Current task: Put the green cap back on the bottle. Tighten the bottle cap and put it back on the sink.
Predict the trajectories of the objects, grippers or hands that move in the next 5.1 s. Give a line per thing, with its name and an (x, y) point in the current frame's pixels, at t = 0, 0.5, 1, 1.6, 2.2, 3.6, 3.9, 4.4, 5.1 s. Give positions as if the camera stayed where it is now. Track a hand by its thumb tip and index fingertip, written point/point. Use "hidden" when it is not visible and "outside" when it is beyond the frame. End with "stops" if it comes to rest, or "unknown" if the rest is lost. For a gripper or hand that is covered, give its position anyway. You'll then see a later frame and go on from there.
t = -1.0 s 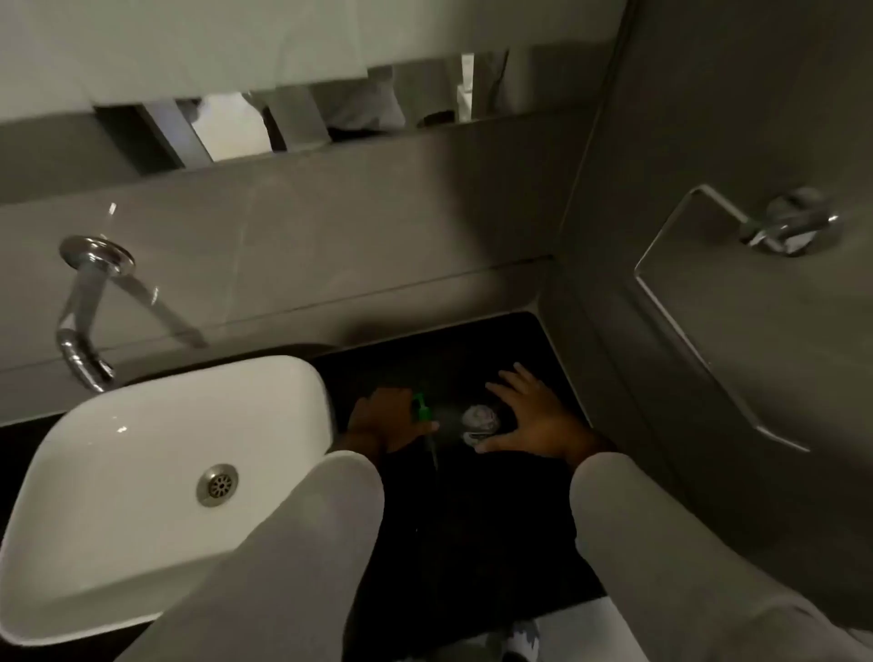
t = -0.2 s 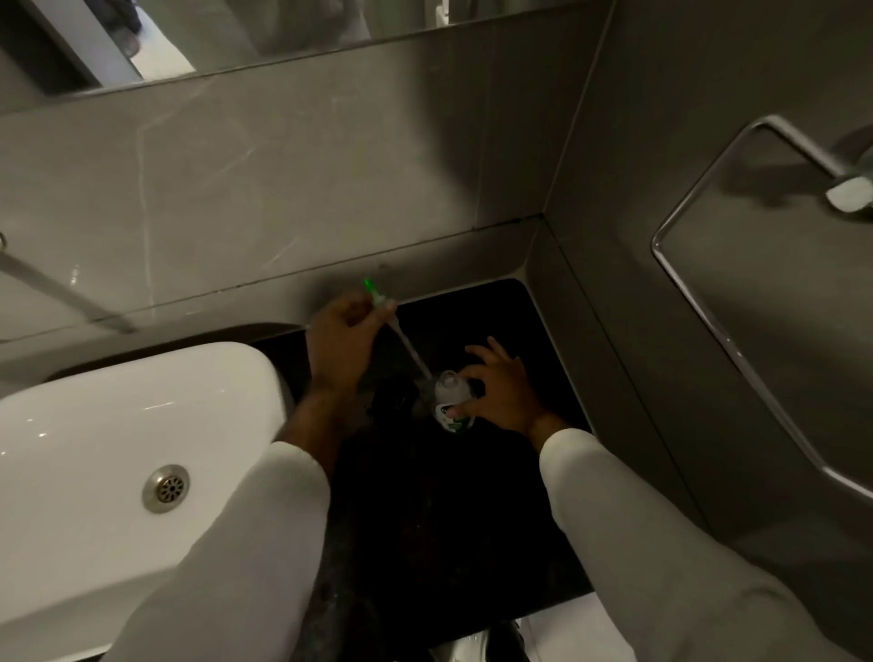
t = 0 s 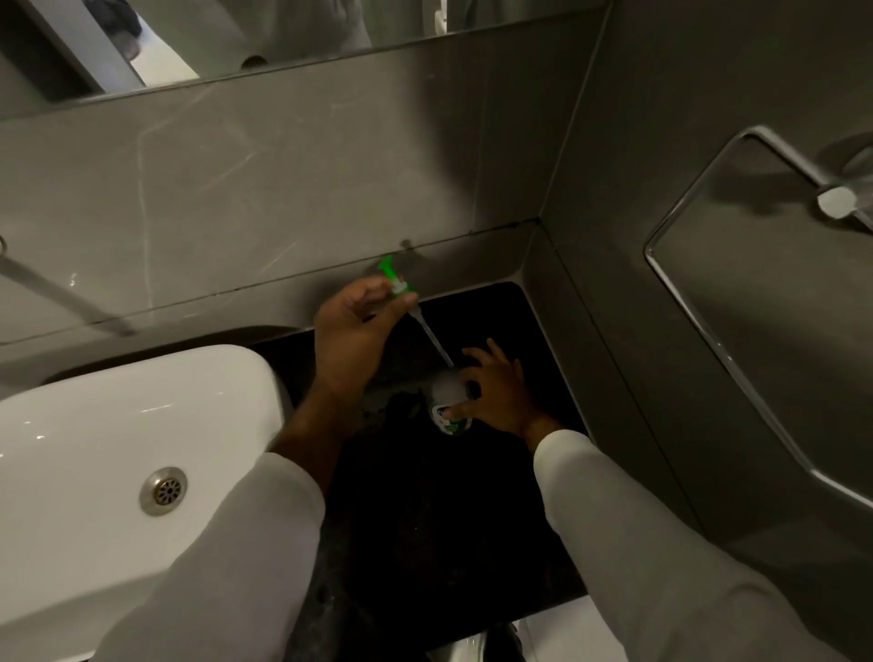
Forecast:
green pump cap with dip tube: (398, 285) (433, 321) (446, 364) (442, 368) (454, 368) (456, 369) (452, 365) (447, 364) (447, 374)
left hand: (413, 299)/(405, 282) (444, 341)/(433, 325) (458, 386)/(442, 369) (462, 384)/(440, 339) (453, 389)/(446, 344) (456, 384)/(451, 378) (467, 379)/(443, 386) (457, 382)/(446, 379) (455, 359)/(454, 356)

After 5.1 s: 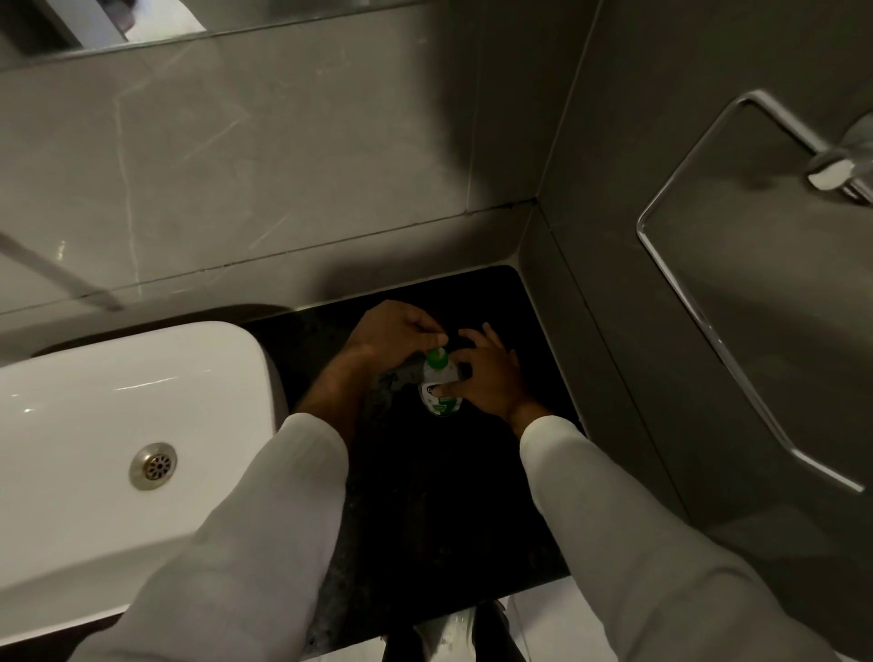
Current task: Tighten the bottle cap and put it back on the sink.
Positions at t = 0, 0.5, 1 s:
green pump cap with dip tube: (436, 355) (442, 359) (444, 384)
left hand: (445, 340)/(444, 337) (450, 339)/(444, 344) (420, 383)/(411, 407)
right hand: (433, 390)/(442, 369) (436, 392)/(445, 368) (439, 414)/(446, 382)

